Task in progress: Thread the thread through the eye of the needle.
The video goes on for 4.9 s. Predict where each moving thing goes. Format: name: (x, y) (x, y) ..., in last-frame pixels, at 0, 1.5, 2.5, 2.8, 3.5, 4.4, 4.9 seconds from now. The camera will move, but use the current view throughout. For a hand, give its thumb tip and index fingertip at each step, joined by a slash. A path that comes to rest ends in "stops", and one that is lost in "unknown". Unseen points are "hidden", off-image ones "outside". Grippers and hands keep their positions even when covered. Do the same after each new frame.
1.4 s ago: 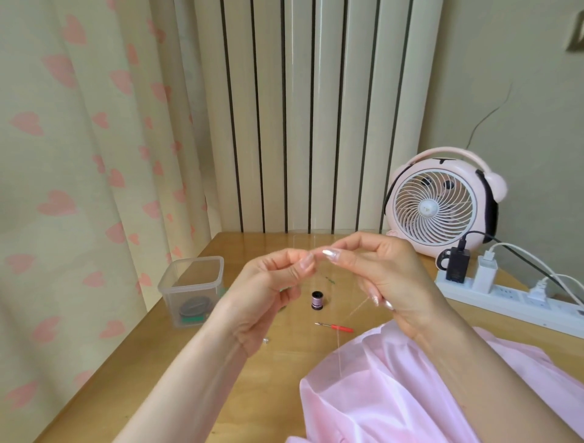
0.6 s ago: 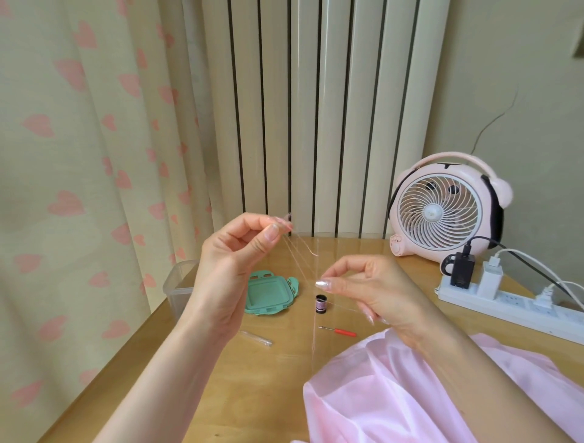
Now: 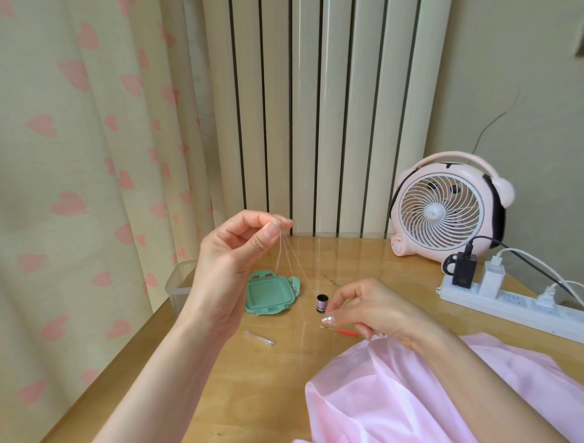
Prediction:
pale pink thread with needle: (297, 265) (295, 265) (326, 283) (329, 309) (332, 324) (342, 296) (322, 289)
left hand: (280, 228)/(286, 231) (283, 228)/(285, 231) (291, 223)/(298, 213) (316, 258)/(327, 228) (322, 278)/(314, 286) (308, 234)/(297, 235) (321, 292)/(314, 298)
right hand: (322, 321)/(329, 322) (345, 359)/(345, 356) (330, 266)/(324, 265) (323, 282)/(320, 282) (321, 301)/(320, 299) (327, 274)/(330, 279) (323, 283)/(324, 284)

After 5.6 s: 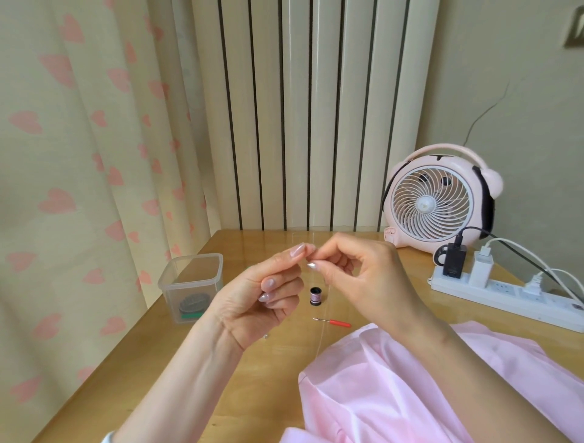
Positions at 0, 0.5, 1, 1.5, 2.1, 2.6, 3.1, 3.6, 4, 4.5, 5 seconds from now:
pale pink thread with needle: (321, 288) (312, 293) (315, 265) (317, 268) (325, 303) (328, 304) (321, 305) (327, 312) (339, 314) (339, 316) (333, 325)
left hand: (314, 256)/(316, 252) (304, 247)/(313, 253) (311, 259)/(316, 257) (316, 267)/(309, 274) (309, 273)/(294, 284) (309, 267)/(287, 279) (316, 277)/(286, 280) (321, 290)/(297, 276) (313, 285)/(305, 271) (291, 274)/(293, 278) (250, 269)/(252, 271)
right hand: (310, 264)/(312, 268) (302, 274)/(302, 276) (319, 257)/(318, 264) (317, 255)/(320, 262) (315, 278)/(302, 265) (312, 274)/(310, 279) (313, 276)/(316, 284) (311, 277)/(315, 281) (312, 281)/(311, 289) (315, 276)/(316, 288) (314, 291)/(313, 299)

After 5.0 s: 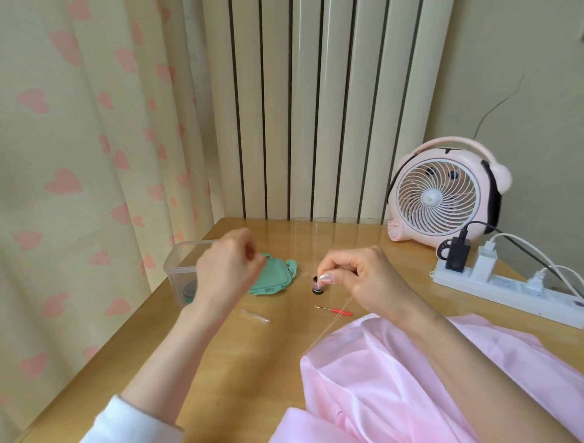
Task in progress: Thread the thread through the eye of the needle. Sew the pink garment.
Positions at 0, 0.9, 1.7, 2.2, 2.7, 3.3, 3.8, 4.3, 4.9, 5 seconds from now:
pale pink thread with needle: (336, 312) (306, 256) (319, 243) (353, 258) (375, 256) (425, 249) (500, 351) hidden hidden hidden
pink satin garment: (420, 384) (420, 384) (420, 384) (420, 384) (420, 384) (420, 384) (420, 384) outside (426, 390) (438, 408)
left hand: (255, 255)/(257, 257) (262, 256)/(259, 266) (237, 251)/(241, 262) (272, 294)/(275, 300) (310, 284)/(314, 294) (360, 292)/(374, 310) (410, 404)/(403, 403) outside (324, 412)/(330, 375) outside/(356, 406)
right hand: (318, 278)/(317, 287) (346, 259)/(350, 260) (410, 230)/(421, 231) (455, 198)/(451, 200) (435, 209)/(439, 209) (548, 134)/(550, 131) outside/(579, 292) outside (421, 405)/(430, 411) (437, 409)/(450, 420)

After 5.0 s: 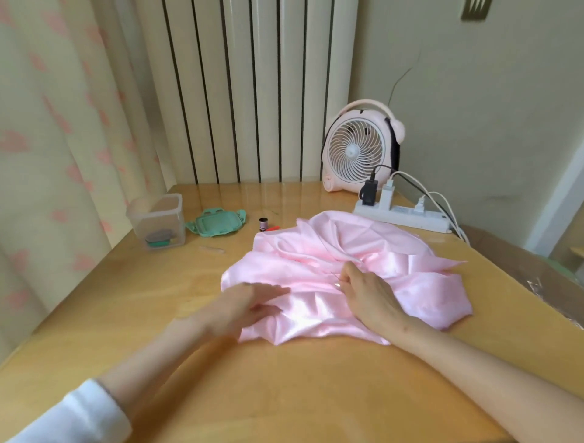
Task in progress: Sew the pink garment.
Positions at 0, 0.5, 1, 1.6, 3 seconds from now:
pink satin garment: (342, 281) (357, 299) (347, 304) (342, 306) (338, 309)
left hand: (289, 310)/(289, 288) (285, 279)/(305, 272) (253, 242)/(257, 244) (241, 226)/(247, 233) (264, 240)/(270, 242)
right hand: (340, 279)/(346, 282) (294, 230)/(298, 230) (318, 251)/(320, 257) (336, 264)/(344, 266) (290, 258)/(282, 245)

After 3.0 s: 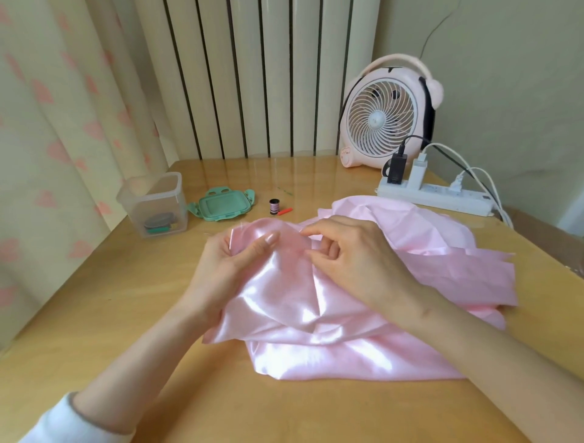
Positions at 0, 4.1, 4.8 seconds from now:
pink satin garment: (356, 297) (284, 341) (296, 326)
left hand: (278, 234)/(285, 236) (244, 222)/(234, 230) (316, 269)/(309, 259)
right hand: (309, 253)/(300, 237) (429, 214)/(423, 204) (380, 231)/(367, 223)

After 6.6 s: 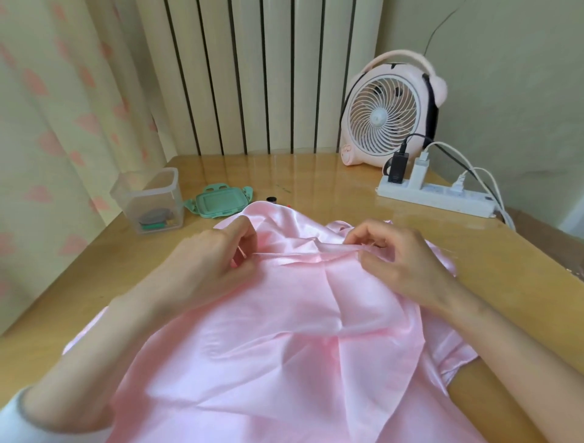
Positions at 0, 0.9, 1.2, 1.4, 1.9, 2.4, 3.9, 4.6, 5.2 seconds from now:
left hand: (258, 259)/(252, 252) (283, 255)/(255, 247) (283, 251)/(254, 231) (296, 261)/(263, 242) (265, 257)/(270, 239) (231, 263)/(225, 260) (288, 271)/(315, 267) (288, 278)/(294, 272) (280, 278)/(259, 263)
right hand: (358, 256)/(345, 251) (359, 245)/(346, 242) (370, 238)/(357, 232) (364, 243)/(357, 233) (367, 259)/(353, 232) (379, 277)/(388, 260) (325, 290)/(336, 279) (332, 264)/(339, 236) (362, 262)/(356, 249)

